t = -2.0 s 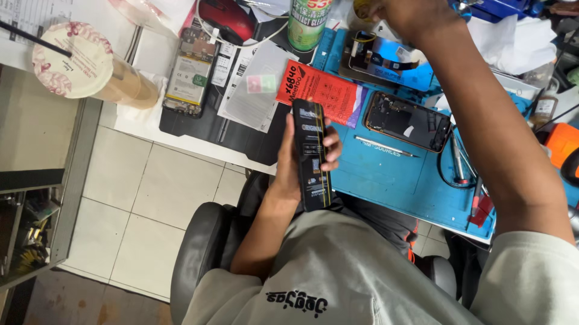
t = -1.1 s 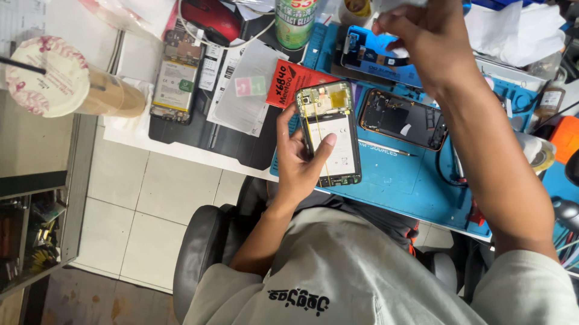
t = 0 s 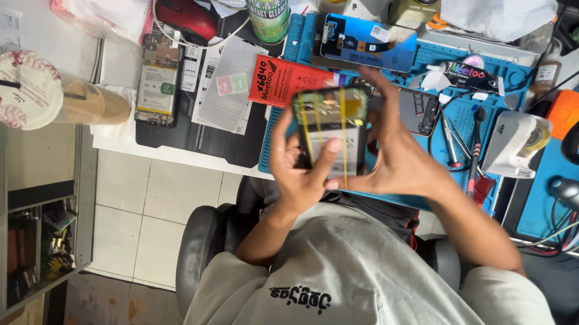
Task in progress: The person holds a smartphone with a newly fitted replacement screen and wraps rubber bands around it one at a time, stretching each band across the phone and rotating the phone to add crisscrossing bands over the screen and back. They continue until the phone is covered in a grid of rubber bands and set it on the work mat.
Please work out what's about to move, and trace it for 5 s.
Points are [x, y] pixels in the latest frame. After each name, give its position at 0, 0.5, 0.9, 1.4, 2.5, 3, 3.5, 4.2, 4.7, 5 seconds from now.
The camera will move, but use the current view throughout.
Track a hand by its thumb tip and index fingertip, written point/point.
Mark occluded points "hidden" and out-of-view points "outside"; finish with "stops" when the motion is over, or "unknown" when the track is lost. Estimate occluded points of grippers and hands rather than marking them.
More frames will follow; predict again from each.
smartphone with black replacement screen: [331, 134] [328, 110] [323, 111] [325, 118] [305, 142] [313, 144] [320, 143] [342, 159] [328, 150] [320, 137]
yellow rubber band: [344, 135] [342, 113] [337, 111] [337, 117] [314, 142] [320, 143] [328, 143] [349, 159] [336, 151] [330, 137]
yellow rubber band: hidden hidden hidden hidden hidden hidden hidden [364, 120] [350, 150] [345, 139]
left hand: [335, 142]/[296, 101] [332, 120]/[290, 84] [328, 115]/[287, 85] [280, 103]/[302, 68] [254, 100]/[303, 84] [267, 97]/[315, 80] [275, 100]/[320, 88] [343, 134]/[346, 124] [327, 119]/[326, 108] [319, 105]/[320, 98]
right hand: [334, 184]/[374, 69] [340, 169]/[376, 103] [342, 164]/[370, 115] [349, 181]/[369, 144] [393, 69]/[390, 56] unknown

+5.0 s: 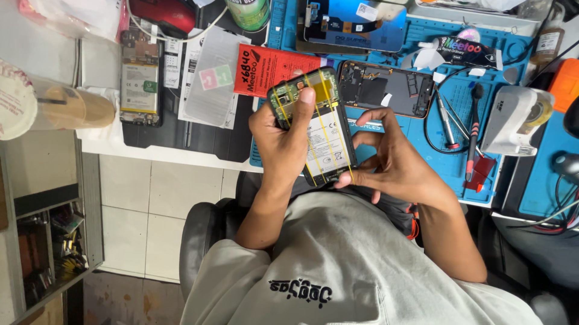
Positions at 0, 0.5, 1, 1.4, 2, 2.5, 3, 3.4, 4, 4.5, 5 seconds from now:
smartphone with black replacement screen: [313, 126] [309, 123] [299, 113] [302, 115] [306, 118] [325, 116] [330, 133] [392, 141] [405, 155] [365, 152] [310, 137]
yellow rubber band: [323, 125] [317, 121] [306, 111] [309, 113] [313, 116] [316, 118] [324, 138] hidden hidden hidden hidden
yellow rubber band: [339, 126] [329, 115] [317, 106] [319, 108] [328, 111] [336, 114] hidden hidden hidden hidden hidden
left hand: [308, 93]/[310, 85] [298, 91]/[303, 92] [269, 73]/[283, 73] [265, 74]/[294, 63] [284, 88]/[292, 52] [273, 87]/[347, 44] [287, 153]/[323, 49] [367, 183]/[362, 146] [375, 176]/[372, 164] [345, 156]/[333, 135] [272, 157]/[272, 82]
right hand: [344, 177]/[357, 127] [341, 158]/[355, 115] [349, 168]/[356, 140] [346, 170]/[356, 145] [338, 183]/[356, 172] [337, 191]/[343, 195] [337, 210]/[380, 136] [347, 172]/[415, 133] [359, 159]/[427, 144] [348, 161]/[423, 153] [322, 156]/[362, 124]

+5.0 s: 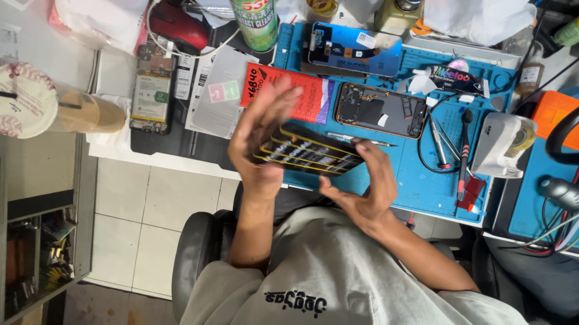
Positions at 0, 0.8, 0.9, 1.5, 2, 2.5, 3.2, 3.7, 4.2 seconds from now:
smartphone with black replacement screen: [309, 152] [306, 138] [313, 144] [341, 146] [291, 145] [311, 152] [338, 155] [309, 166] [301, 168]
yellow rubber band: hidden hidden hidden [337, 162] [345, 138] [349, 106] [342, 153] [343, 157] [337, 161]
left hand: [274, 168]/[277, 98] [280, 111]/[330, 115] [296, 118]/[337, 120] [325, 157]/[326, 125] [255, 120]/[318, 117] [267, 135]/[336, 133] [317, 170]/[330, 153] [332, 138]/[327, 180] [324, 134]/[336, 182]
right hand: [320, 171]/[359, 143] [357, 4]/outside [368, 18]/outside [345, 172]/[342, 95] [390, 146]/[398, 74] [406, 108]/[441, 34] [355, 144]/[344, 136] [353, 185]/[342, 123] [354, 184]/[335, 127]

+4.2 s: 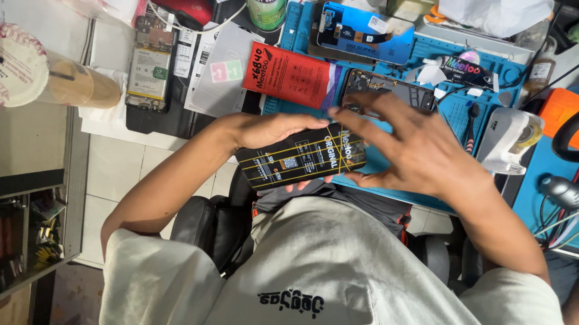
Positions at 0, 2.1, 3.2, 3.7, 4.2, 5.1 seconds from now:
smartphone with black replacement screen: [301, 156] [308, 119] [298, 107] [315, 109] [341, 141] [322, 137]
yellow rubber band: [338, 150] hidden [299, 76] [311, 71] [359, 124] [359, 126]
yellow rubber band: hidden hidden [341, 117] [362, 86] [377, 126] [334, 134]
left hand: [327, 122]/[336, 172] [286, 95]/[331, 104] [255, 105]/[322, 89] [270, 105]/[342, 90] [318, 140]/[337, 105] [333, 115]/[334, 139]

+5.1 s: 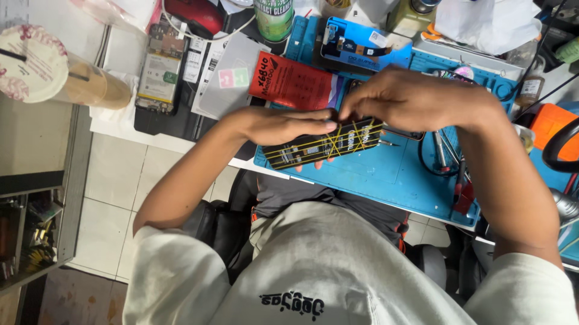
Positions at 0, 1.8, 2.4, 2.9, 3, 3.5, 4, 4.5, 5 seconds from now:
smartphone with black replacement screen: [323, 144] [293, 108] [307, 115] [326, 145] [324, 151] [357, 142] [361, 123] [327, 111] [378, 138]
yellow rubber band: [359, 135] [285, 78] hidden hidden hidden hidden hidden hidden hidden
yellow rubber band: [335, 142] [292, 106] [306, 113] hidden hidden hidden hidden [330, 135] hidden
yellow rubber band: hidden hidden [344, 146] [361, 149] [361, 152] [358, 160] [368, 141] [388, 112] [411, 134]
left hand: [334, 123]/[334, 147] [265, 105]/[305, 88] [274, 113]/[320, 93] [307, 125]/[335, 108] [338, 143]/[341, 134] [358, 155]/[344, 150] [336, 122]/[367, 132] [289, 118]/[362, 113] [342, 156]/[365, 146]
right hand: [362, 103]/[346, 107] outside [334, 149]/[378, 79] [358, 160]/[359, 105] [360, 155]/[356, 105] [362, 164]/[350, 80] [381, 141]/[484, 21] [451, 130]/[486, 56] [373, 160]/[425, 89]

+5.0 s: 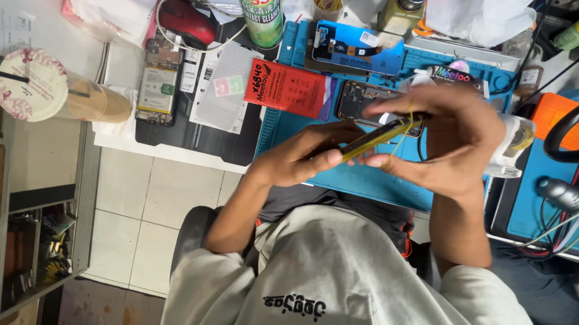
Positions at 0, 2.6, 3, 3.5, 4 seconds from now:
smartphone with black replacement screen: [375, 137] [321, 123] [331, 129] [342, 130] [321, 126]
yellow rubber band: hidden hidden [387, 74] [348, 132] [390, 145]
left hand: [340, 156]/[363, 145] [312, 108]/[340, 130] [329, 106]/[339, 144] [344, 131]/[334, 145] [279, 107]/[355, 118]

